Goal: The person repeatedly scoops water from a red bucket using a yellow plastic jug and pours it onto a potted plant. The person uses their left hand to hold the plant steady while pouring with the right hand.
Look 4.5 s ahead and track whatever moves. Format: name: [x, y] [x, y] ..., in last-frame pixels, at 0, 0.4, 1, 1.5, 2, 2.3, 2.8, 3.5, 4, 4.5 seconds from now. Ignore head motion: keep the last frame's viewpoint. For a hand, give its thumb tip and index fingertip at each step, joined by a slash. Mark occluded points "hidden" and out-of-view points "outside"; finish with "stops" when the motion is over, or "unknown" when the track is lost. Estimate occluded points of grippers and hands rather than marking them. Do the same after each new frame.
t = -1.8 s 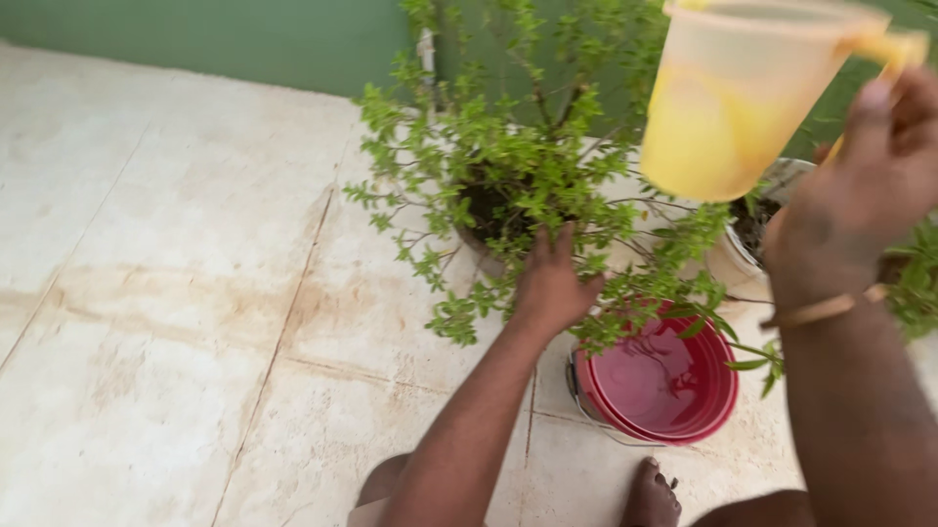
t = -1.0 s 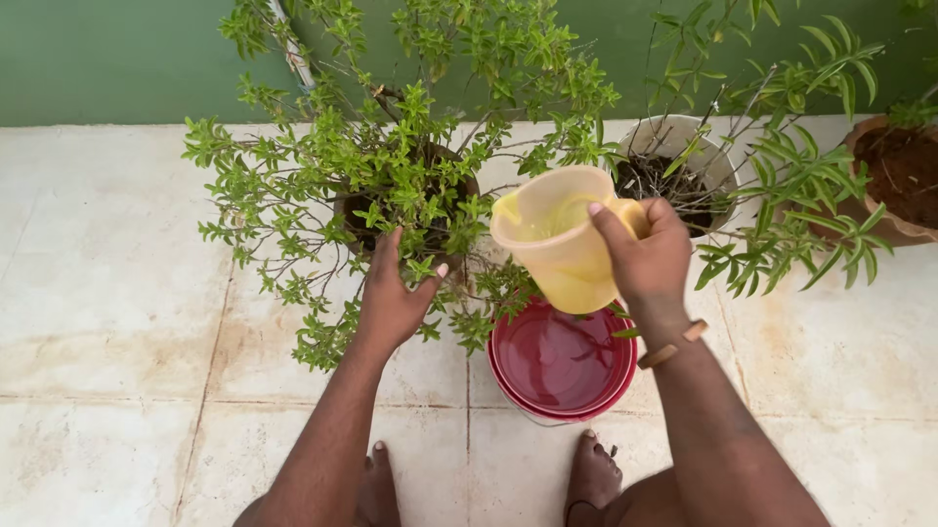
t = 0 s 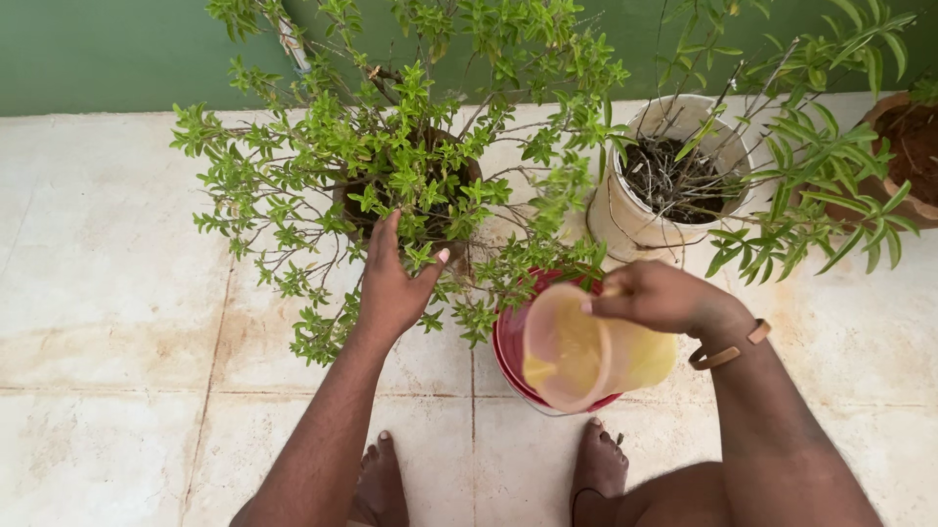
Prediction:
yellow plastic jug: [598, 348] [589, 320] [588, 328] stops
left hand: [442, 258]/[391, 211] [439, 255]/[391, 210] [428, 258]/[383, 213] [510, 346]/[514, 340] [504, 318]/[482, 315] [502, 300]/[488, 299] [476, 310]/[466, 311] [387, 403]/[385, 412] [402, 384]/[388, 399] [482, 316]/[473, 311]
right hand: [595, 311]/[610, 316] [574, 330]/[592, 312] [581, 319]/[584, 294] stops

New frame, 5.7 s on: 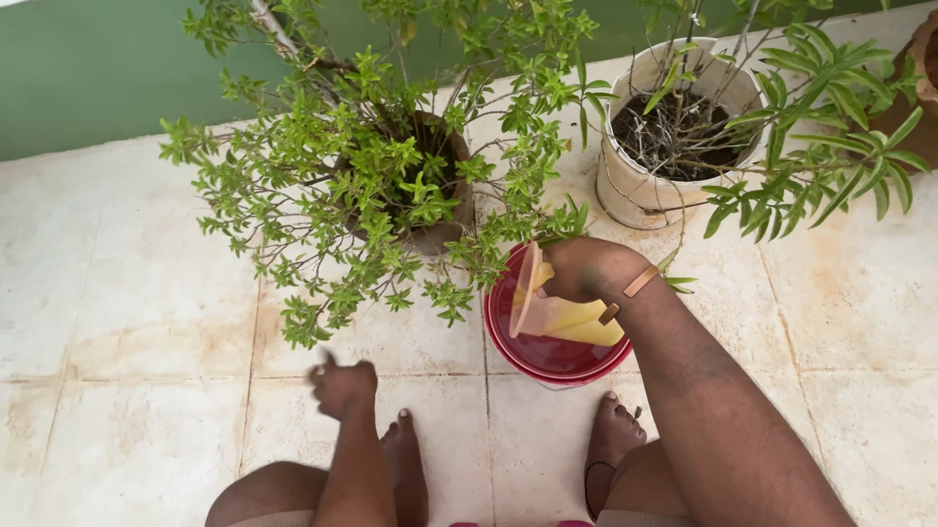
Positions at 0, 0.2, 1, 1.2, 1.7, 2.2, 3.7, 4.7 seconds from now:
yellow plastic jug: [561, 307] [554, 307] [541, 312] [546, 313] [572, 302] [570, 296] [373, 28] [409, 5]
left hand: [366, 368]/[335, 359] [400, 374]/[386, 374] [339, 257]/[321, 236] [340, 267]/[325, 247] [342, 261]/[329, 242] [332, 245]/[326, 229] [316, 235]/[317, 215] [323, 228]/[316, 213]
right hand: [541, 297]/[546, 272] [541, 295]/[548, 274] [535, 298]/[547, 288] [541, 301]/[548, 289] [596, 310]/[593, 291] [603, 298]/[602, 259] outside outside

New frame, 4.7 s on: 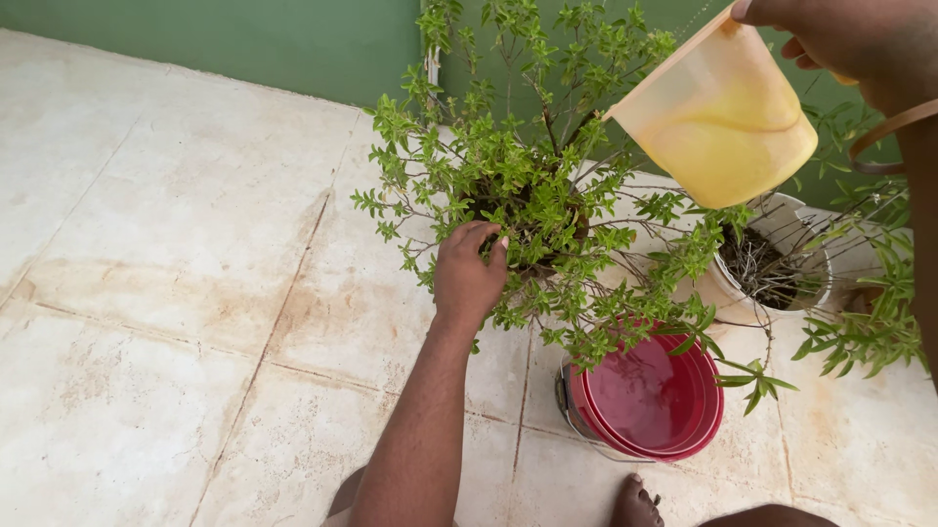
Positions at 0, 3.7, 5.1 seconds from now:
left hand: [501, 244]/[497, 228] [481, 246]/[474, 242] [465, 234]/[463, 233]

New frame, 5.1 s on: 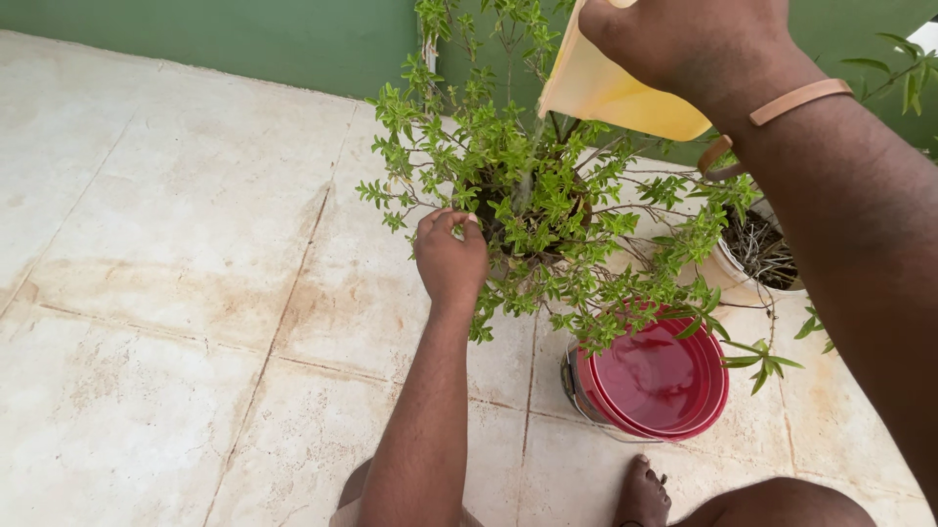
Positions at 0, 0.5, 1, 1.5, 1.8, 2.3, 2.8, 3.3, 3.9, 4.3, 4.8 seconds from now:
yellow plastic jug: hidden hidden hidden [724, 207] [757, 230] [759, 206] [717, 215] [729, 210] stops
left hand: [470, 226]/[468, 225] [472, 225]/[470, 224] [473, 224]/[472, 224] [477, 230]/[474, 233] [478, 236]/[474, 237] [474, 233]/[472, 233] [490, 230]/[485, 235] [494, 224]/[495, 217] [492, 224]/[488, 218] [476, 219]/[477, 217] [469, 215]/[474, 223]

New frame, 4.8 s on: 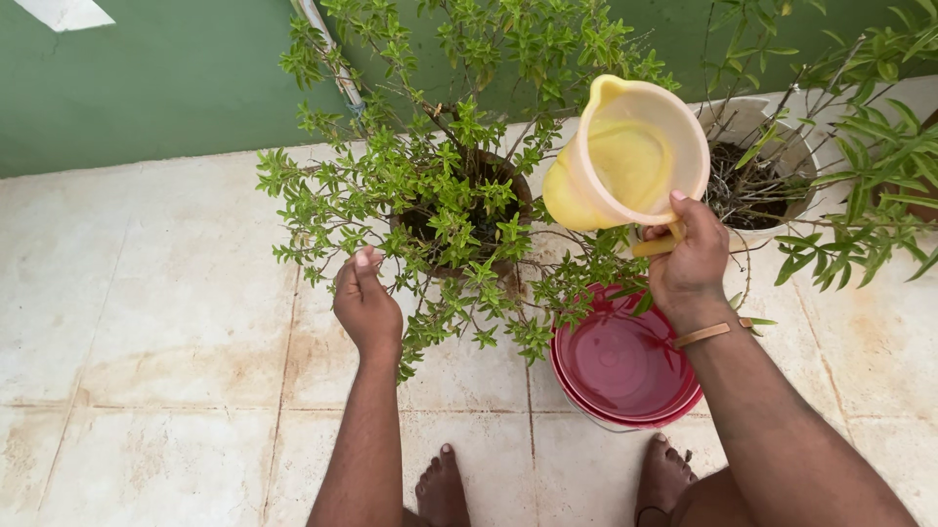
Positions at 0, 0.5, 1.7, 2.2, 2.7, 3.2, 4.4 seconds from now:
yellow plastic jug: [626, 158] [630, 138] [670, 140] [640, 162] [637, 183] [655, 319] [631, 354]
left hand: [361, 254]/[377, 256] [488, 430]/[489, 390] [524, 473]/[516, 434] [473, 293]/[451, 264] [484, 284]/[462, 251] [466, 279]/[457, 259] [468, 278]/[457, 261]
right hand: [682, 194]/[669, 200] [687, 177]/[676, 188] [726, 183]/[716, 193] [700, 192]/[685, 205] [705, 196]/[697, 217] [710, 272]/[704, 277] [635, 362]/[645, 341]

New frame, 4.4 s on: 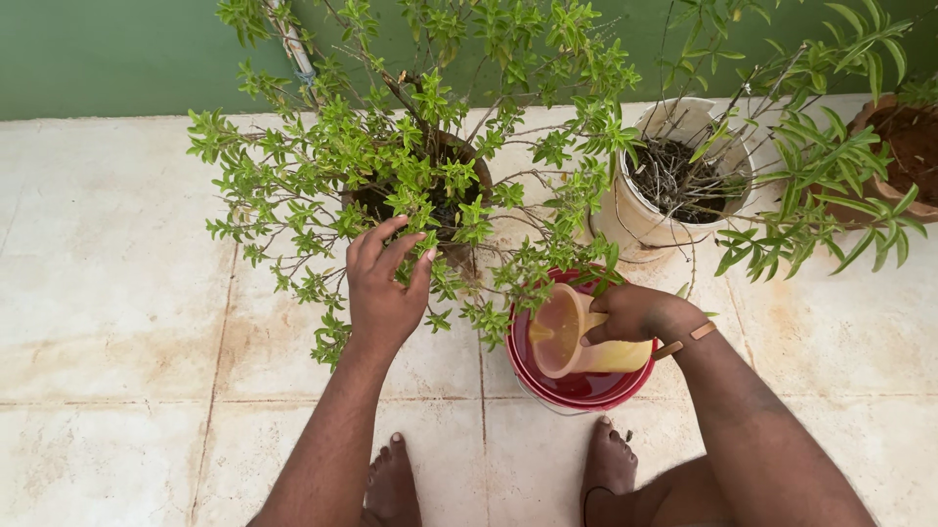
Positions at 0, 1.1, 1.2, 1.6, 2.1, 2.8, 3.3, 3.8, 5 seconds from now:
left hand: [431, 256]/[420, 238] [426, 255]/[425, 245] [427, 255]/[426, 246] [435, 260]/[431, 247] [433, 256]/[428, 244] [414, 249]/[416, 235] stops
right hand: [587, 345]/[597, 325] [578, 339]/[583, 317] [578, 339]/[584, 317] [576, 338]/[583, 318] [577, 339]/[581, 321] [575, 339]/[582, 320] [574, 342]/[582, 326] [582, 343]/[586, 319] [649, 362]/[643, 344]

